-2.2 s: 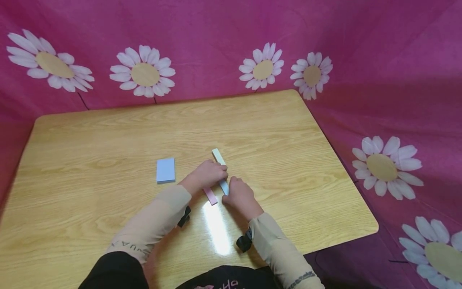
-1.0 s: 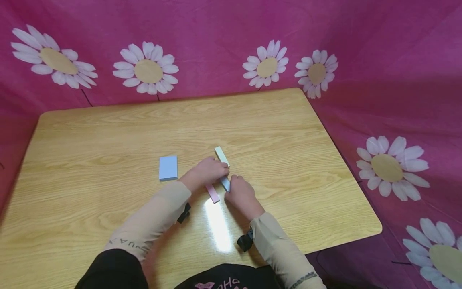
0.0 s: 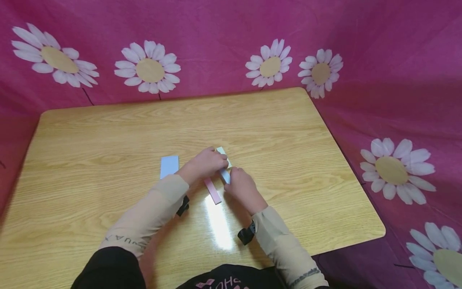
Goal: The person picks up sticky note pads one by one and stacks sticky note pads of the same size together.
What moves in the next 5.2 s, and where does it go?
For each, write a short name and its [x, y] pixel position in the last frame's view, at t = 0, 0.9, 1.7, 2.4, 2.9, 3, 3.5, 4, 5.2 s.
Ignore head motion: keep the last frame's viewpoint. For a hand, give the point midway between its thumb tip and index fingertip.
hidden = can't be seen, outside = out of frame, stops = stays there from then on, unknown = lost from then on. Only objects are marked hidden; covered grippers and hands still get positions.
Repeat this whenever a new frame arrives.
narrow blue sticky note pad: [225, 174] [223, 165] [225, 159] [225, 157] stops
left hand: [224, 168] [223, 160] [224, 149] [223, 149] [223, 149] [223, 149] [223, 148] [223, 147] [218, 148]
right hand: [233, 181] [229, 171] [230, 163] [230, 161] [230, 162] [230, 162] [231, 160] [235, 162] [232, 159]

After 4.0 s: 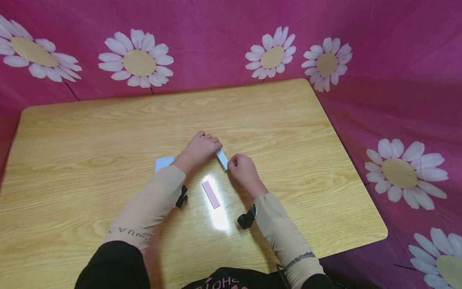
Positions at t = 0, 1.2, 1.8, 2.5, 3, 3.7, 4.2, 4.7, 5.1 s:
narrow pink sticky note pad: [211, 194] [211, 194] [211, 194] [211, 194] [211, 194] [209, 190] [210, 190] [210, 189] [210, 185]
left hand: [221, 147] [216, 148] [213, 157] [208, 172] [209, 178] [211, 183] [211, 183] [210, 183] [210, 179]
right hand: [234, 163] [231, 160] [228, 165] [225, 177] [222, 184] [218, 194] [218, 195] [218, 194] [218, 190]

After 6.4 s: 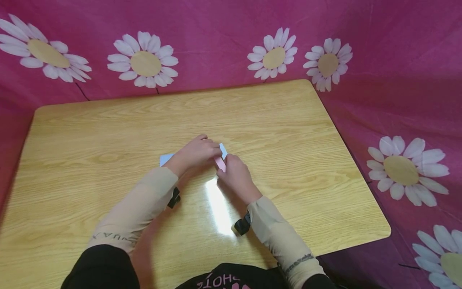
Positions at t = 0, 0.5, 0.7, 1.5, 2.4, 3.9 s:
narrow pink sticky note pad: [220, 163] [222, 159] [222, 158] [222, 154] [225, 153] [226, 153]
left hand: [220, 158] [222, 155] [222, 153] [222, 150] [225, 145] [226, 144]
right hand: [226, 168] [228, 164] [228, 164] [226, 159] [229, 157] [230, 156]

